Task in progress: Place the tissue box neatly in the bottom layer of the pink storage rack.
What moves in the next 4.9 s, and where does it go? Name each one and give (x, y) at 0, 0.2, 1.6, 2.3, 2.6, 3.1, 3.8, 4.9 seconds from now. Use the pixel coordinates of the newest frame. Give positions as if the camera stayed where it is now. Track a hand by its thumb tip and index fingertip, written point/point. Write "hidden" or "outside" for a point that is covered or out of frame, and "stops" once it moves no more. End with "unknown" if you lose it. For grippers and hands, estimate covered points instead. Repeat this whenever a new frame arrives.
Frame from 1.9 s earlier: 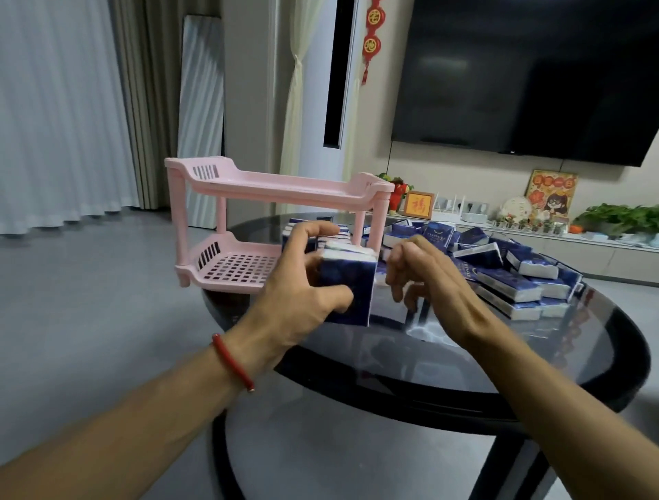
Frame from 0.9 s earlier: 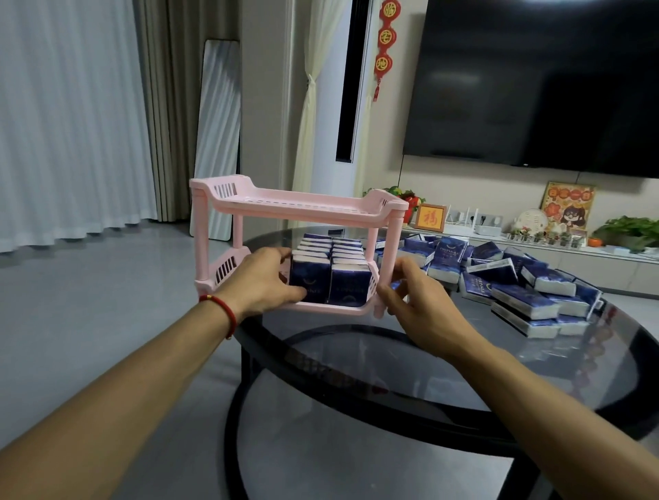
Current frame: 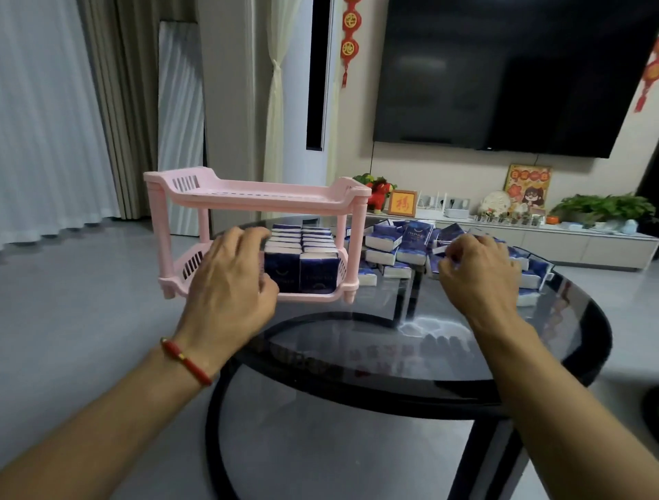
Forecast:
blue tissue pack: (512, 279) (518, 279) (384, 312) (265, 261) (274, 259) (269, 267) (249, 269) (387, 305)
blue tissue pack: hidden hidden hidden hidden hidden hidden (498, 256) (467, 271)
left hand: (266, 275)/(269, 233) (331, 306)/(348, 290) (359, 315)/(378, 259) (275, 272)/(259, 230) (281, 263)/(269, 225) (273, 268)/(270, 245) (259, 271)/(251, 254) (381, 318)/(376, 295)
right hand: (448, 258)/(451, 251) (483, 287)/(471, 271) (374, 277)/(392, 258) (344, 260)/(352, 256) (343, 261)/(352, 266) (345, 263)/(352, 260) (302, 296)/(297, 250) (485, 250)/(477, 229)

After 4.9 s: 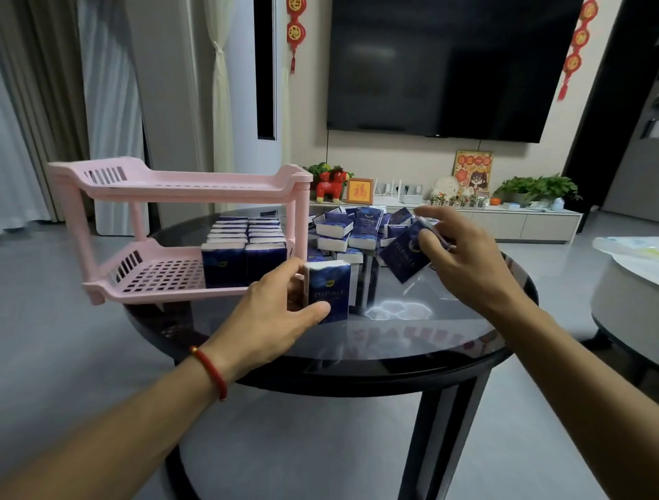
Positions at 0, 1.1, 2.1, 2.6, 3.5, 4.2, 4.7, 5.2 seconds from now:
blue tissue pack: (327, 291) (335, 293) (334, 295) (333, 294) (325, 285) (329, 285) (326, 284) (234, 277)
blue tissue pack: (409, 252) (336, 306) (336, 303) (336, 299) (327, 293) (332, 294) (329, 295) (233, 288)
blue tissue pack: hidden (445, 252) (340, 310) (339, 305) (328, 300) (336, 303) (333, 305) (236, 299)
blue tissue pack: hidden hidden hidden (429, 286) (347, 316) (340, 314) (338, 317) (238, 310)
left hand: (329, 305)/(324, 283) (339, 322)/(351, 260) (347, 325)/(347, 262) (349, 317)/(346, 266) (346, 340)/(332, 248) (345, 344)/(312, 235) (341, 342)/(318, 236) (236, 326)/(234, 253)
right hand: (425, 231)/(417, 211) (445, 257)/(441, 247) (377, 252)/(386, 248) (423, 299)/(416, 283) (319, 296)/(324, 240) (322, 325)/(324, 250) (323, 312)/(325, 245) (250, 283)/(263, 230)

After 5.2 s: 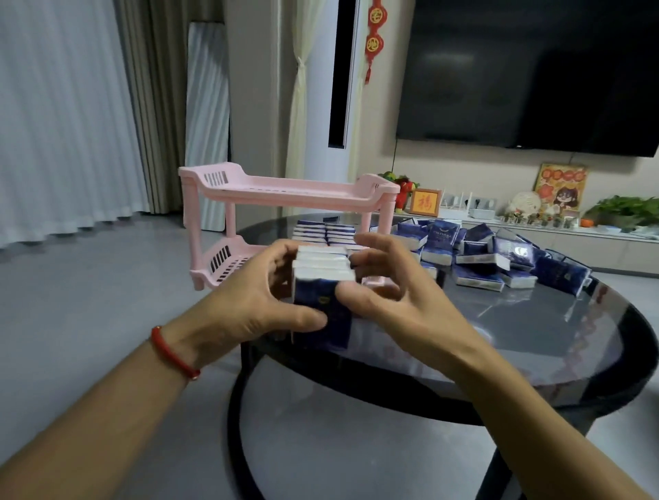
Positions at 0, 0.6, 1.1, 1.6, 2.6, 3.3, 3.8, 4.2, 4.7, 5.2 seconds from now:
blue tissue pack: (321, 280) (257, 246) (281, 242) stops
blue tissue pack: (321, 291) (262, 250) (280, 247) stops
blue tissue pack: (322, 301) (266, 255) (279, 252) stops
blue tissue pack: (322, 312) (270, 261) (278, 258) stops
blue tissue pack: hidden hidden hidden hidden (517, 251) (512, 252) (471, 266) (433, 281) (363, 303) (334, 293)
blue tissue pack: hidden hidden hidden hidden hidden hidden (469, 275) (457, 272) (415, 292) (338, 306)
left hand: (322, 327)/(320, 257) (274, 262)/(274, 241) (281, 262)/(291, 242) (273, 277)/(291, 246) (265, 257)/(277, 228) (386, 317)/(401, 306) (386, 319)/(398, 310) (419, 307)/(403, 264) (374, 300)/(371, 274) (346, 311)/(336, 262)
right hand: (345, 289)/(354, 238) (378, 252)/(380, 261) (379, 251)/(382, 260) (380, 251)/(383, 262) (379, 251)/(379, 257) (506, 277)/(488, 261) (451, 280)/(469, 263) (447, 261)/(436, 260) (427, 275)/(407, 274) (362, 295)/(370, 289)

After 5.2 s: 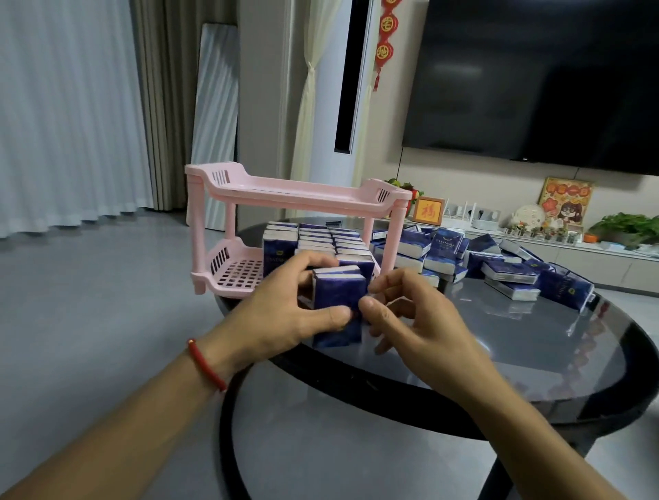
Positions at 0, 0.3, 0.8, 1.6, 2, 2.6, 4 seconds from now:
blue tissue pack: (336, 297) (267, 256) (279, 258) (279, 259) (277, 260) (280, 258) hidden
blue tissue pack: (339, 310) (271, 268) (275, 267) (276, 265) (275, 266) (277, 263) hidden
blue tissue pack: hidden hidden hidden (414, 241) (414, 241) (409, 248) (277, 262)
left hand: (347, 316)/(339, 265) (281, 274)/(271, 234) (282, 272)/(283, 227) (283, 273)/(270, 231) (282, 283)/(272, 237) (313, 305)/(325, 296) (269, 265)/(271, 230)
right hand: (364, 300)/(372, 295) (387, 266)/(401, 242) (381, 261)/(383, 262) (382, 261)/(386, 267) (381, 262)/(382, 261) (405, 258)/(407, 234) (325, 279)/(314, 249)

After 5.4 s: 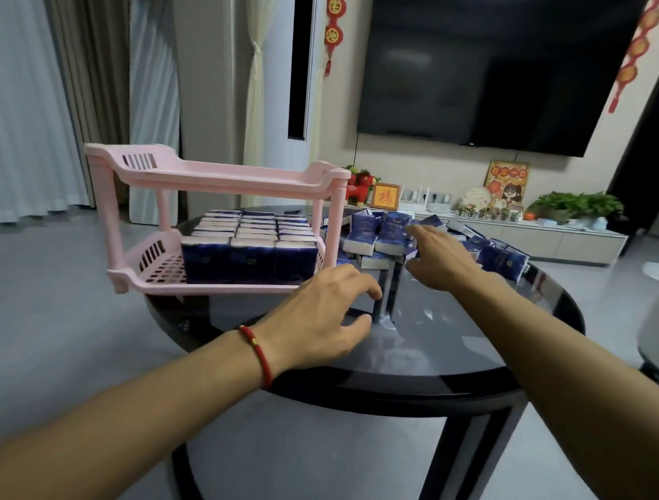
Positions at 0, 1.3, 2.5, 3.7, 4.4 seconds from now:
pink two-tier storage rack: (219, 224) (219, 224) (219, 224) (236, 230) (231, 229)
blue tissue pack: (424, 239) (352, 288) (230, 262) (168, 222) (187, 233)
blue tissue pack: hidden (452, 245) (235, 274) (167, 231) (184, 240)
left hand: (370, 311)/(380, 295) (351, 287)/(351, 248) (246, 289)/(243, 218) (175, 238)/(177, 199) (193, 251)/(197, 216)
right hand: (413, 261)/(406, 225) (437, 263)/(438, 243) (326, 231)/(339, 219) (333, 231)/(338, 230) (335, 235)/(338, 232)

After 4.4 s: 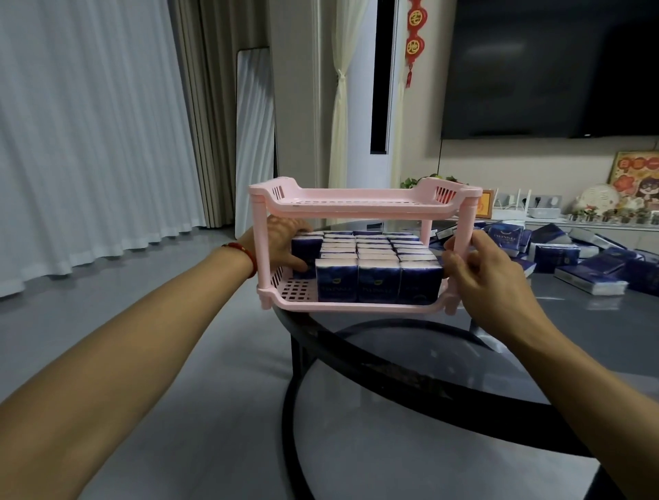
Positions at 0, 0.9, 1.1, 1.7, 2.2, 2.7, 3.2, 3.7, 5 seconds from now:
blue tissue pack: (483, 262) (483, 262) (483, 262) (473, 265) (479, 307) (458, 312) (466, 313) (451, 314) (281, 240)
blue tissue pack: hidden hidden hidden hidden hidden (496, 278) (540, 316) (460, 324) (283, 245)
left hand: (308, 266)/(309, 235) (221, 247)/(232, 230) (289, 248)/(298, 242) (444, 332)/(464, 327) (471, 319)/(467, 277) (451, 318)/(453, 287) (453, 319)/(474, 279) (469, 331)/(458, 274) (286, 248)/(281, 221)
right hand: (448, 251)/(450, 247) (445, 252)/(449, 249) (508, 246)/(492, 260) (475, 268)/(467, 249) (480, 268)/(481, 295) (492, 287)/(481, 270) (551, 267)/(528, 275) (473, 273)/(478, 265) (449, 250)/(452, 246)

